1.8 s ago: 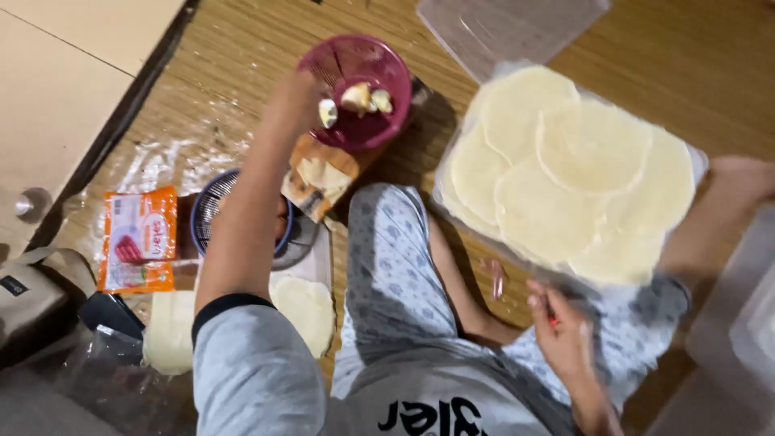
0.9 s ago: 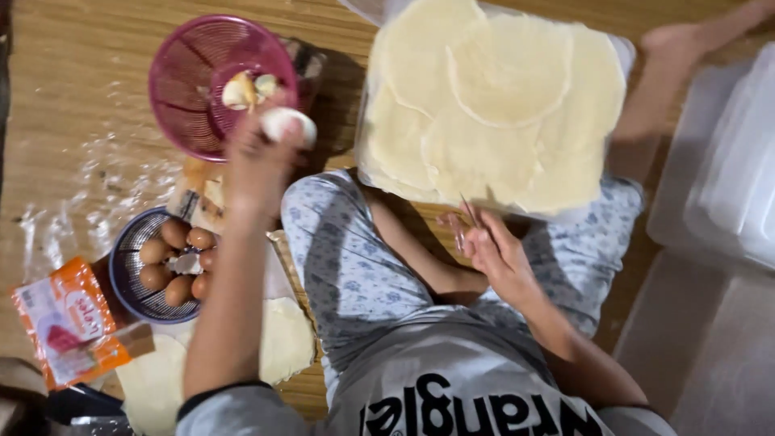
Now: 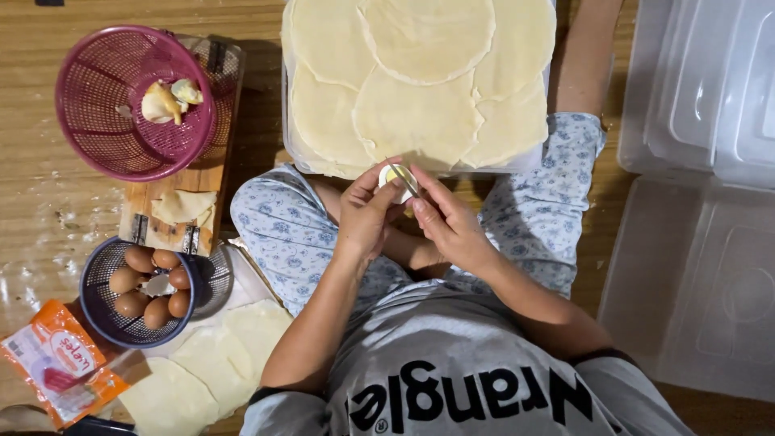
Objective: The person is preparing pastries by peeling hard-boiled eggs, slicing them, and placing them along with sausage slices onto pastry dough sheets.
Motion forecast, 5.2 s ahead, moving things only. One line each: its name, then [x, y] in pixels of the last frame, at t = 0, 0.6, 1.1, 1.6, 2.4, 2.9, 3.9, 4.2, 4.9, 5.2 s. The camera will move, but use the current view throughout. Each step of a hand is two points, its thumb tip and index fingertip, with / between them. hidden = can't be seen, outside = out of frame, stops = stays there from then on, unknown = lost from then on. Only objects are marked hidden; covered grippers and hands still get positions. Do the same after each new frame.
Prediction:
small knife with red handle: [414, 191] [420, 191] [443, 147] [475, 146] [466, 136] [443, 168] [501, 160] [550, 140] [563, 135] [547, 128]
peeled hard-boiled egg half: [396, 182] [400, 188] [356, 143] [398, 140] [384, 133] [422, 160] [485, 156] [461, 131] [486, 132] [487, 135]
left hand: [401, 178]/[397, 161] [403, 189]/[397, 165] [390, 138]/[379, 135] [402, 145]/[413, 137] [404, 147]/[394, 112] [433, 166]/[431, 131] [500, 166]/[495, 125] [499, 128]/[486, 125] [499, 133]/[500, 135] [495, 135]/[495, 137]
right hand: [418, 201]/[409, 166] [426, 202]/[412, 169] [448, 155]/[433, 121] [447, 146]/[426, 130] [473, 140]/[448, 103] [452, 184]/[439, 150] [507, 173]/[498, 140] [549, 141]/[542, 105] [541, 143]/[515, 125] [546, 136]/[514, 123]

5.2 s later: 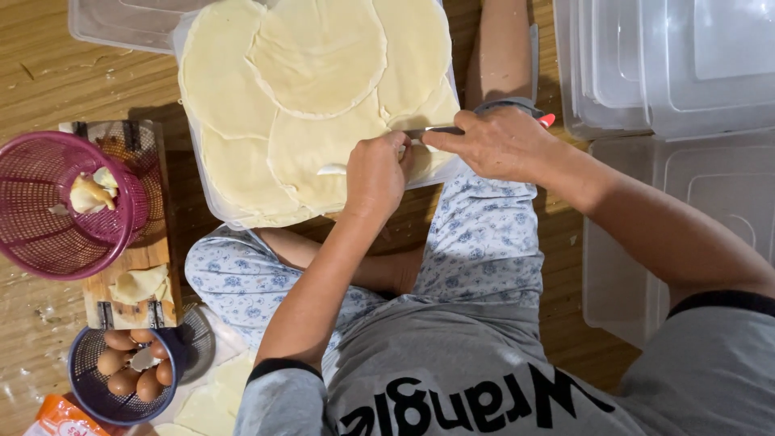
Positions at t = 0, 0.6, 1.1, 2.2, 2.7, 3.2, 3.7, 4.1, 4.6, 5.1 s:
small knife with red handle: [460, 130] [398, 184] [385, 198] [408, 152] [467, 84] [459, 79] [447, 68] [336, 181] [323, 203] [322, 202]
peeled hard-boiled egg half: [401, 151] [373, 172] [360, 187] [372, 140] [366, 95] [374, 95] [341, 98] [316, 174] [303, 196] [304, 194]
boiled egg slice: hidden hidden hidden hidden [402, 92] [405, 91] [387, 83] stops
left hand: [405, 152]/[409, 152] [372, 180]/[373, 141] [361, 187]/[363, 151] [386, 156]/[377, 115] [374, 104]/[377, 74] [383, 100]/[389, 96] [371, 97]/[359, 73] [305, 175]/[305, 137] [300, 195]/[302, 157] [299, 193]/[302, 158]
right hand: [460, 139]/[426, 131] [416, 196]/[393, 163] [391, 206]/[374, 176] [413, 152]/[388, 131] [428, 95]/[410, 63] [435, 85]/[403, 75] [459, 76]/[451, 35] [346, 195]/[325, 161] [329, 215]/[309, 185] [332, 211]/[307, 181]

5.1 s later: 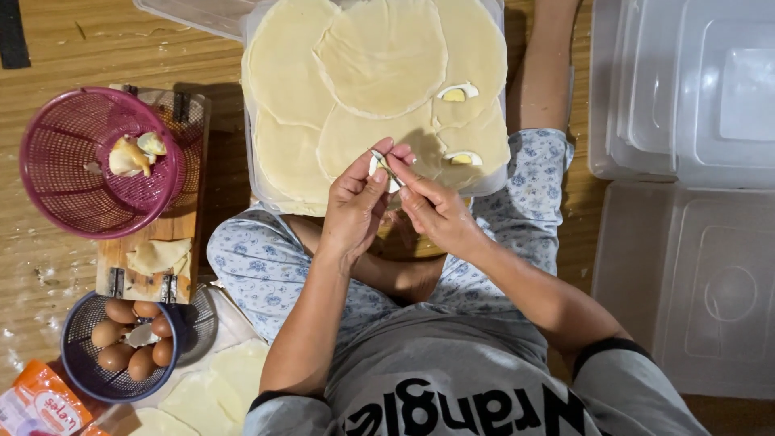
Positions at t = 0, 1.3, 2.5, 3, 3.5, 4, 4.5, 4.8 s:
small knife with red handle: [398, 182] [439, 94] [452, 86] [398, 174] [380, 203] [352, 218] [344, 222] [342, 224]
peeled hard-boiled egg half: [383, 172] [354, 94] [349, 93] [333, 169] [335, 188] [334, 202] [328, 208] [325, 211]
left hand: [383, 169]/[386, 139] [368, 98]/[372, 88] [361, 102]/[360, 95] [310, 178]/[325, 153] [330, 197]/[329, 161] [328, 203]/[328, 169] [321, 208]/[324, 177] [320, 213]/[323, 181]
right hand: [406, 191]/[389, 160] [410, 102]/[395, 84] [438, 92]/[412, 64] [409, 186]/[392, 158] [380, 205]/[362, 178] [357, 223]/[337, 194] [349, 229]/[328, 201] [349, 230]/[326, 203]

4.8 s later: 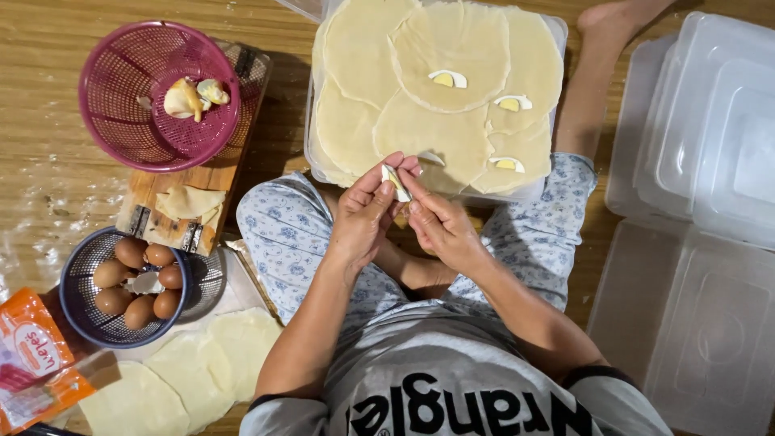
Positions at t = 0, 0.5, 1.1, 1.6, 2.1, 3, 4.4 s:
small knife with red handle: [409, 197] [419, 144] [429, 92] [429, 91] [439, 88] [495, 158] [420, 262]
peeled hard-boiled egg half: [394, 183] [345, 136] hidden hidden [342, 88] [369, 141] [368, 142]
boiled egg slice: hidden [377, 110] [377, 87] stops
left hand: [391, 183]/[397, 156] [342, 130]/[350, 117] [358, 86]/[361, 72] [362, 82]/[366, 80] [349, 97]/[340, 85] [362, 150]/[373, 134] [104, 302]/[87, 294]
right hand: [415, 204]/[399, 174] [405, 129]/[378, 99] [399, 98]/[382, 73] [400, 95]/[379, 73] [425, 94]/[408, 55] [490, 168]/[486, 123] [412, 275]/[407, 256]

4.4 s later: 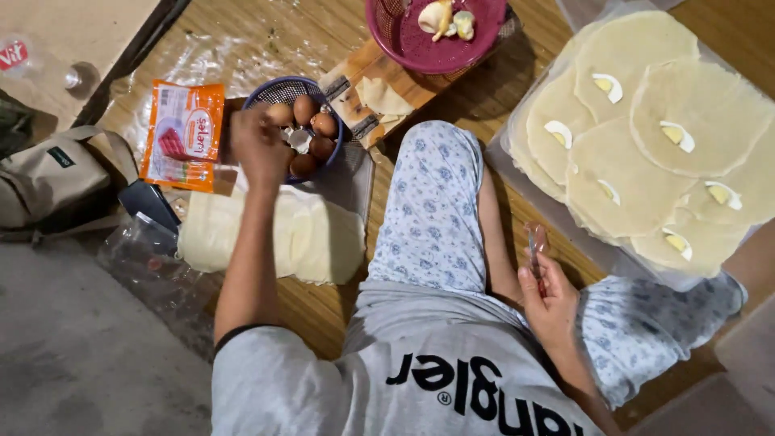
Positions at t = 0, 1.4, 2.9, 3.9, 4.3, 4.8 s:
small knife with red handle: [536, 266] [538, 276] [653, 319] [622, 348] [609, 347] [614, 344]
pink sausage: hidden [175, 161] [592, 257] [588, 264] [602, 270] [614, 265]
clear plastic sausage casing: hidden hidden [594, 272] [597, 274] [615, 280] [619, 276]
left hand: [273, 125]/[271, 110] [204, 169]/[201, 173] [590, 264]/[600, 252] [587, 274]/[597, 257] [605, 283]/[618, 263] [610, 273]/[633, 256]
right hand: [521, 273]/[528, 255] [529, 276]/[532, 260] [637, 307]/[641, 283] [632, 303]/[631, 271] [622, 297]/[620, 270] [630, 295]/[623, 268]

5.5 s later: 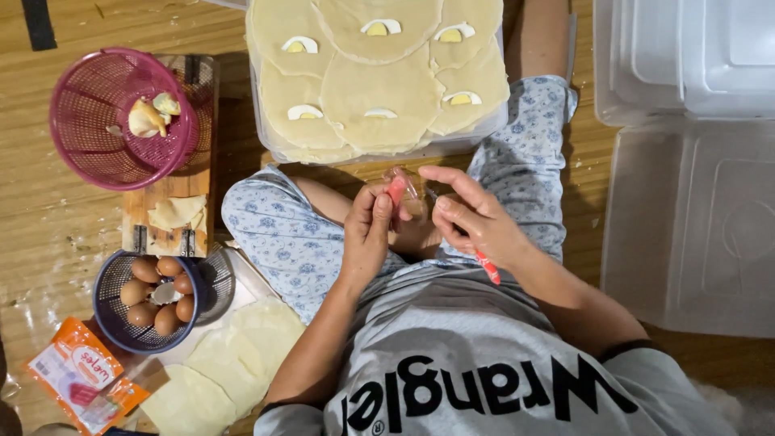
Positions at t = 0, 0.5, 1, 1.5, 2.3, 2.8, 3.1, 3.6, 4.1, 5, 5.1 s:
small knife with red handle: [466, 240] [463, 232] [457, 243] [511, 238] [426, 219] [447, 209] [465, 197] [460, 167] [448, 147] [434, 160] [434, 160]
pink sausage: [396, 193] [403, 200] [385, 202] [324, 186] [369, 194] [329, 211] [356, 170] [396, 101] [400, 93] [385, 107] [385, 107]
clear plastic sausage casing: [411, 194] [413, 202] [406, 199] [431, 183] hidden hidden [404, 194] stops
left hand: [383, 194]/[401, 190] [390, 200]/[408, 198] [417, 204]/[396, 187] [298, 180]/[307, 168] [352, 184]/[359, 192] [290, 181]/[323, 172] [354, 164]/[358, 149] [393, 119]/[389, 106] [394, 108]/[392, 98] [377, 122]/[380, 103] [377, 123]/[380, 105]
right hand: [443, 201]/[426, 174] [434, 204]/[412, 183] [431, 206]/[414, 193] [490, 201]/[476, 184] [398, 212]/[394, 208] [438, 215]/[441, 207] [450, 210]/[456, 182] [436, 143]/[413, 114] [424, 124]/[407, 105] [408, 132]/[396, 111] [409, 131]/[397, 113]

